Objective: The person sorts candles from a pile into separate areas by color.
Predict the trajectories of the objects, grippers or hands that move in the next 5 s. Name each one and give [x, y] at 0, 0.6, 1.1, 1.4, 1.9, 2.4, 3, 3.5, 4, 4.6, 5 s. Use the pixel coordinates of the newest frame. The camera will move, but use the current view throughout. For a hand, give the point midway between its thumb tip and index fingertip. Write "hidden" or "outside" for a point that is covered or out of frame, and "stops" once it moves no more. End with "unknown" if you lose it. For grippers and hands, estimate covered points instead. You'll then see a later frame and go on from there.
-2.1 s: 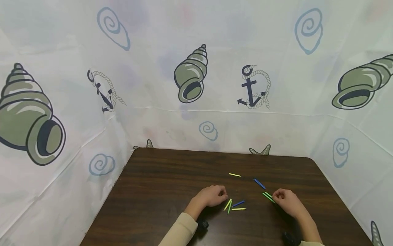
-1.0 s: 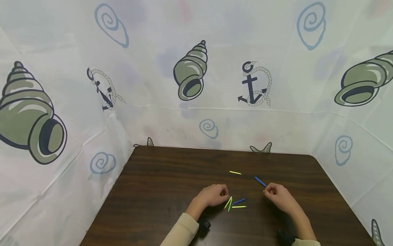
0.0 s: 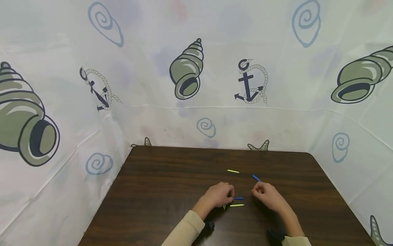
blue candle: [238, 198] [237, 196] [235, 196] [234, 196] [235, 193] [240, 190] [248, 184] [257, 178] stops
yellow candle: [223, 206] [223, 206] [223, 206] [223, 206] [225, 197] [225, 197] [225, 195] stops
left hand: [227, 199] [227, 195] [226, 192] [222, 189] [220, 199] [220, 196] stops
right hand: [247, 192] [230, 197] [232, 197] [232, 196] [233, 195] [237, 192] [246, 186] [253, 181] [257, 178] stops

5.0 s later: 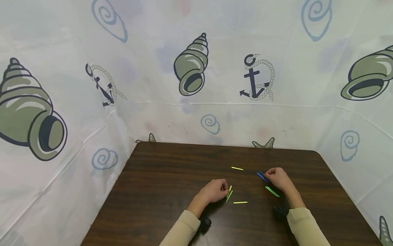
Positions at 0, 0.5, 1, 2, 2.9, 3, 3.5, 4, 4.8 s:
yellow candle: [230, 190] [230, 190] [230, 190] [229, 189] [229, 187] [230, 187] [230, 182] [234, 177] [237, 171]
right hand: [260, 175] [260, 174] [254, 169] [226, 187] [226, 187] [227, 187] [230, 184] [233, 179] [236, 172]

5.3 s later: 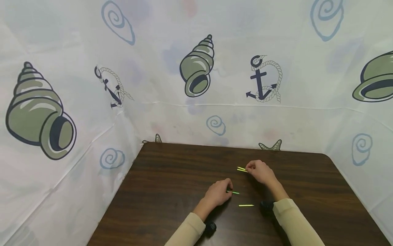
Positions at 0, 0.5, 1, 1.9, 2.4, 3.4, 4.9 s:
green candle: [233, 192] [233, 191] [233, 191] [234, 190] [232, 189] [235, 187] [264, 190]
left hand: [226, 191] [224, 191] [224, 190] [222, 188] [223, 187] [234, 202] [235, 204]
right hand: [241, 170] [241, 169] [241, 169] [231, 187] [230, 190] [234, 188] [261, 192]

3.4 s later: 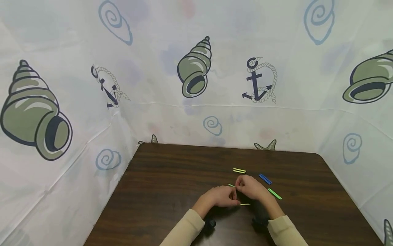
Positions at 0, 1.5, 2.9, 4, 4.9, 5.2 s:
green candle: [232, 186] [260, 188] [277, 193] [277, 193] hidden hidden
yellow candle: [244, 204] [243, 201] [244, 201] [239, 198] [240, 185] [238, 176]
left hand: [231, 201] [232, 203] [233, 202] [229, 196] [228, 194] [228, 192]
right hand: [231, 188] [257, 191] [273, 191] [237, 197] [238, 187] [236, 178]

